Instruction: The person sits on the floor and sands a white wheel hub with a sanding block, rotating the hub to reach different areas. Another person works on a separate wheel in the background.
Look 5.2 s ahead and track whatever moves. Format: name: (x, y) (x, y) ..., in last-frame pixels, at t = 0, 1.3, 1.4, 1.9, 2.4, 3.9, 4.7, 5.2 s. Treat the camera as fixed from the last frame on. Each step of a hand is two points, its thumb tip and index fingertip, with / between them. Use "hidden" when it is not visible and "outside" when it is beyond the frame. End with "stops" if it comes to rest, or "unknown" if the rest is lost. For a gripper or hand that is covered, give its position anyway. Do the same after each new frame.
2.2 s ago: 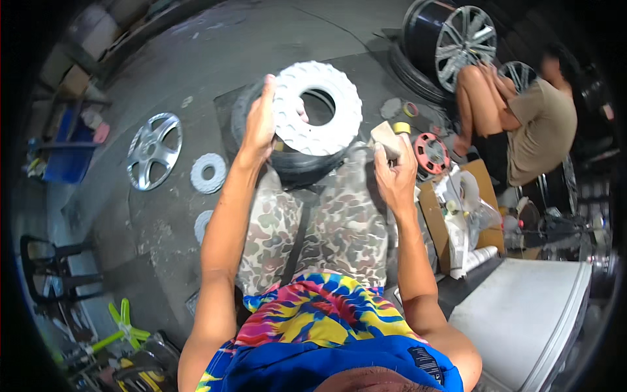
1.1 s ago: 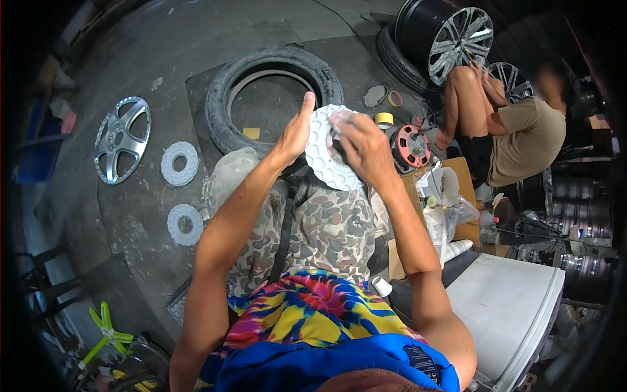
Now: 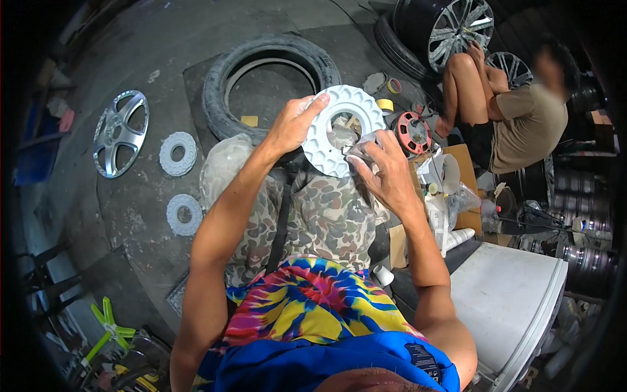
white ring-shaped wheel hub cover: (343, 130) (344, 133) (345, 131) (343, 133) (342, 138) (338, 141) (292, 51) (296, 51)
small tan sanding block: (361, 151) (351, 118) (351, 116) (386, 140) (346, 108) (367, 118) (349, 64) (314, 73)
left hand: (325, 96)/(333, 109) (323, 105)/(331, 109) (322, 103)/(331, 109) (322, 103)/(333, 111) (325, 106)/(336, 116) (313, 96)/(330, 116) (278, 52)/(285, 60) (267, 50)/(286, 60)
right hand: (353, 163)/(360, 152) (334, 117)/(346, 129) (335, 111)/(347, 126) (376, 138)/(387, 138) (346, 114)/(355, 110) (362, 129)/(358, 114) (350, 70)/(349, 63) (320, 89)/(319, 70)

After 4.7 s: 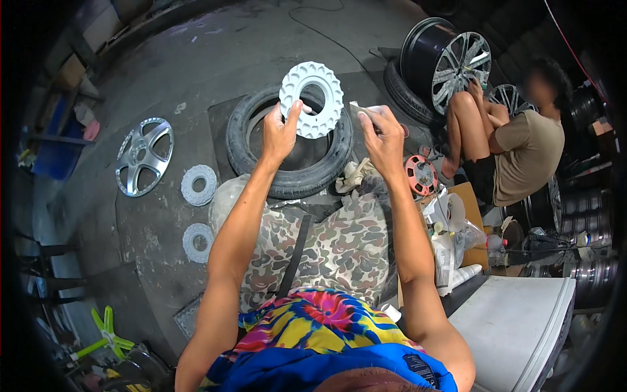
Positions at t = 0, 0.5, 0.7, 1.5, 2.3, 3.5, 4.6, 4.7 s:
white ring-shaped wheel hub cover: (312, 99) (315, 98) (318, 103) (303, 98) (306, 102) (352, 151) (362, 165) (363, 164)
small tan sanding block: (361, 112) (330, 120) (358, 115) (323, 139) (313, 145) (386, 188) (360, 191) (361, 192)
left hand: (300, 99)/(306, 106) (290, 96)/(306, 107) (284, 95)/(305, 107) (271, 92)/(292, 105) (276, 96)/(293, 107) (338, 138)/(348, 143) (351, 143)/(358, 153) (353, 144)/(360, 154)
right hand: (361, 117)/(360, 111) (335, 134)/(335, 117) (357, 124)/(358, 108) (323, 147)/(320, 130) (311, 148)/(305, 143) (380, 189)/(383, 183) (361, 197)/(358, 190) (361, 199)/(360, 191)

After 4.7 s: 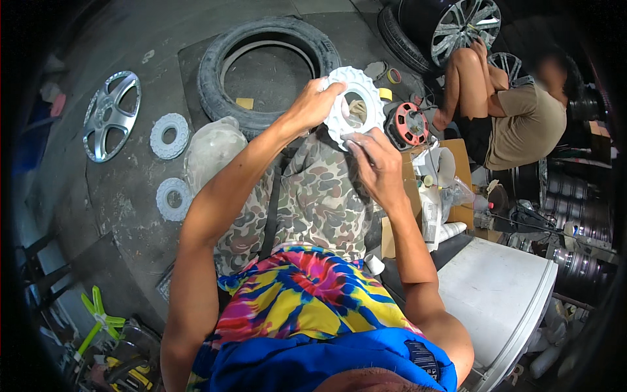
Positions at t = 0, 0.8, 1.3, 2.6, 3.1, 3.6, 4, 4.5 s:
white ring-shaped wheel hub cover: (352, 108) (354, 119) (354, 122) (357, 121) (359, 127) (355, 128) stops
small tan sanding block: (351, 140) (349, 142) (354, 148) (350, 139) (360, 119) (355, 102) (365, 99) (377, 105)
left hand: (342, 85)/(349, 96) (351, 93)/(355, 106) (350, 94)/(354, 106) (348, 92)/(350, 107) (344, 78)/(357, 106) (343, 79)/(356, 112) (347, 81)/(354, 115) (348, 81)/(352, 110)
right hand: (350, 148)/(349, 139) (350, 153)/(348, 143) (355, 155)/(353, 145) (345, 142)/(342, 137) (354, 124)/(350, 118) (354, 105)/(354, 100) (365, 99)/(368, 98) (377, 108)/(378, 102)

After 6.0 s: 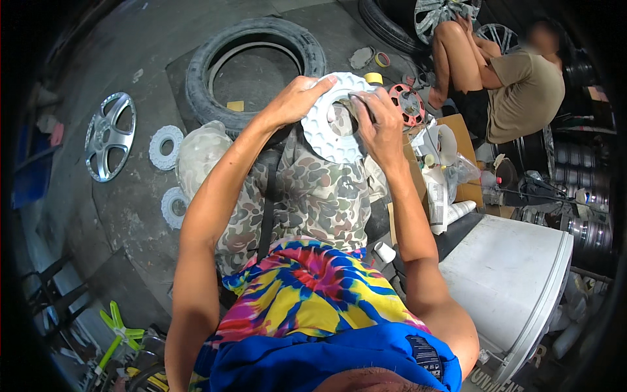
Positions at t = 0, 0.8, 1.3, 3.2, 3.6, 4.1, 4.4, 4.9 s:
small tan sanding block: (360, 100) (348, 150) (334, 130) (343, 106) (372, 127) (383, 135) (351, 92) (330, 97)
left hand: (332, 78)/(337, 95) (327, 79)/(330, 100) (327, 83)/(330, 102) (328, 85)/(328, 100) (327, 86)/(326, 103) (318, 78)/(325, 98) (309, 65)/(320, 101) (305, 65)/(316, 103)
right hand: (354, 104)/(354, 98) (348, 156)/(346, 147) (332, 141)/(331, 132) (346, 118)/(342, 103) (365, 128)/(367, 120) (374, 147)/(372, 135) (348, 105)/(349, 91) (336, 117)/(330, 96)

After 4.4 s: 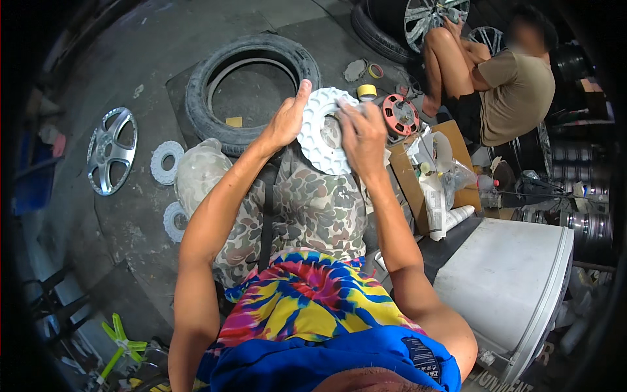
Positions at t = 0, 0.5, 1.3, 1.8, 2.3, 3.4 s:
white ring-shaped wheel hub cover: (333, 130) (330, 130) (333, 130) (334, 129) (315, 68) (291, 64)
small tan sanding block: (345, 106) (324, 111) (315, 107) (323, 102) (412, 138) (311, 46)
left hand: (303, 81)/(316, 115) (300, 81)/(311, 118) (285, 80)/(322, 104) (287, 81)/(324, 103) (287, 69)/(301, 70) (257, 57)/(286, 74)
right hand: (342, 119)/(342, 104) (331, 130)/(324, 110) (318, 118)/(313, 103) (325, 116)/(319, 101) (399, 148)/(399, 137) (308, 50)/(299, 34)

